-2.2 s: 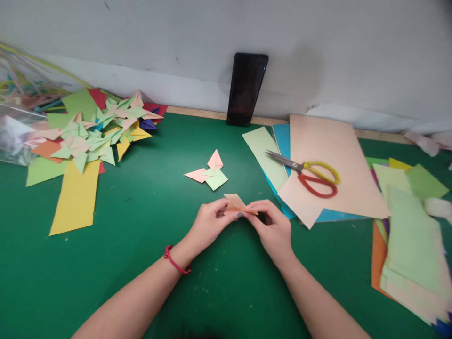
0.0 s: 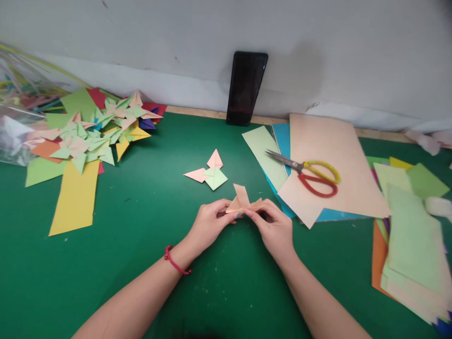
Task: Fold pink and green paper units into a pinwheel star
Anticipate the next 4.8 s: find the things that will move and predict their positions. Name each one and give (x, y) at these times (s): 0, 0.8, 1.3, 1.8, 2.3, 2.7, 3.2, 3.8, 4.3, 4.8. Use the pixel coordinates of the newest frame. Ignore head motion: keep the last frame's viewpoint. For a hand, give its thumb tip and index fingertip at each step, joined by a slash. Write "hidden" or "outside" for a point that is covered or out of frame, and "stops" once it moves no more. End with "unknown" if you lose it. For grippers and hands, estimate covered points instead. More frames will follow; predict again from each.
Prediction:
left hand: (241, 213)/(241, 210) (242, 214)/(237, 222) (239, 214)/(225, 223) (241, 213)/(235, 220) (241, 213)/(237, 217) (240, 211)/(236, 217) (240, 208)/(236, 214) (238, 204)/(239, 212) (233, 200)/(234, 210) (241, 212)/(231, 222)

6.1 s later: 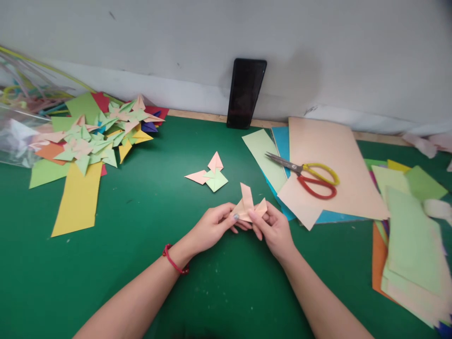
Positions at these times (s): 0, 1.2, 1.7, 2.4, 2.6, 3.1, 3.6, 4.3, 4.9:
peach-pink folded paper unit: (246, 209) (241, 212) (240, 213) (240, 218) (245, 213) (245, 213) (246, 213) (243, 220) (238, 211)
left hand: (242, 216)/(247, 220) (243, 219)/(241, 224) (243, 221)/(240, 224) (246, 232)/(246, 243) (244, 223)/(247, 232) (234, 208)/(244, 240) (231, 203)/(237, 227) (230, 204)/(237, 209) (233, 204)/(233, 204)
right hand: (250, 212)/(253, 218) (246, 220)/(248, 224) (245, 221)/(252, 226) (245, 222)/(252, 230) (247, 220)/(251, 225) (247, 222)/(252, 227) (247, 222)/(252, 225) (249, 220)/(247, 215) (247, 222)/(238, 221)

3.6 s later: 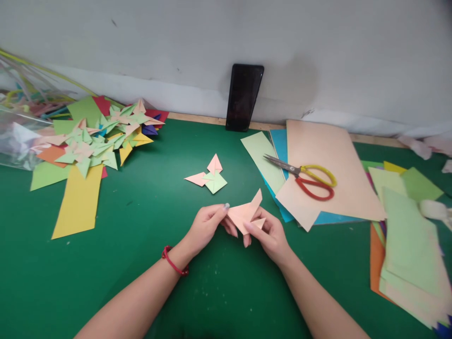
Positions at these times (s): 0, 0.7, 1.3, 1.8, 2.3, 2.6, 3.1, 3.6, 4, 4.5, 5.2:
left hand: (230, 205)/(236, 228) (229, 205)/(236, 211) (232, 205)/(232, 205) (233, 207)/(234, 211) (234, 208)/(235, 214) (238, 213)/(237, 217) (240, 216)/(244, 216) (239, 216)/(244, 218) stops
right hand: (246, 223)/(250, 227) (248, 221)/(246, 217) (246, 223)/(237, 223) (235, 231)/(225, 222) (241, 222)/(234, 222) (240, 221)/(241, 220) (245, 216)/(247, 217) (245, 215)/(249, 205) (246, 214)/(250, 208) (247, 213)/(252, 216) (249, 214)/(254, 218)

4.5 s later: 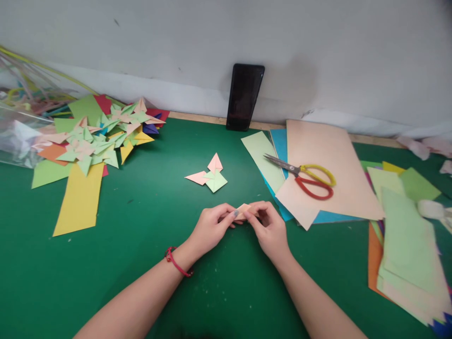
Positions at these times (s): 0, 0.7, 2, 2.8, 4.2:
left hand: (237, 214)/(243, 219) (238, 214)/(243, 219) (238, 215)/(236, 213) (236, 211)/(234, 205) (241, 217)/(240, 222)

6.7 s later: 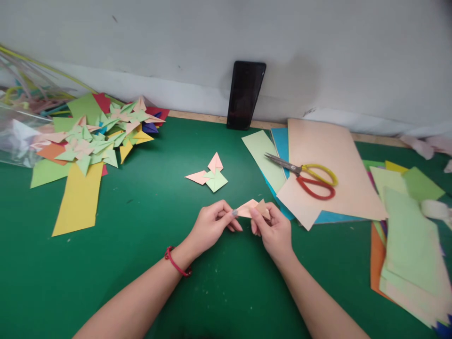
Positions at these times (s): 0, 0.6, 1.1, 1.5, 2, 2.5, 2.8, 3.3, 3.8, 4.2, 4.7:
peach-pink folded paper unit: (250, 209) (251, 208) (247, 213) (246, 215) (245, 217) (244, 218) (243, 220) (242, 221) (246, 215) (246, 215) (250, 211)
left hand: (239, 211)/(234, 220) (230, 202)/(230, 215) (240, 213)/(240, 224) (243, 217)/(240, 226) (240, 220)/(238, 231) (239, 217)/(236, 230) (239, 218)/(236, 231) (238, 217)/(237, 232) (244, 219)/(238, 231) (243, 218)/(241, 229) (238, 213)/(237, 224)
right hand: (252, 210)/(256, 218) (255, 207)/(258, 216) (247, 214)/(251, 222) (246, 216)/(250, 223) (245, 219)/(250, 228) (244, 218)/(249, 227) (242, 221)/(248, 229) (242, 222)/(245, 229) (246, 217)/(251, 226) (246, 216)/(251, 225) (251, 212)/(256, 222)

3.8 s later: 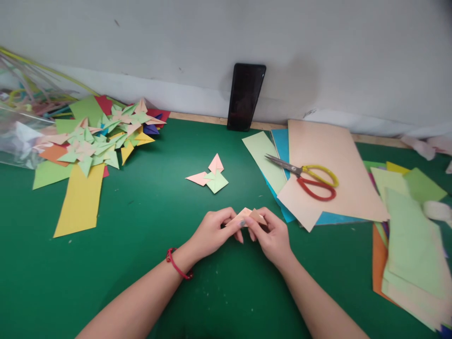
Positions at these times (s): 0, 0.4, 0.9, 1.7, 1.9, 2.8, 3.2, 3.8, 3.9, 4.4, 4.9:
peach-pink folded paper unit: (247, 217) (247, 217) (251, 212) (250, 213) (250, 213) (248, 216) (246, 219) (243, 222) (242, 222) (242, 226) (242, 227)
left hand: (245, 220)/(239, 233) (243, 219)/(242, 230) (239, 214)/(238, 225) (236, 210)/(234, 228) (235, 209)/(232, 228) (243, 216)/(242, 226) (245, 221)/(246, 231) (243, 227)/(239, 236) (242, 227)/(240, 236) (239, 233)/(242, 242) (239, 236)/(242, 243)

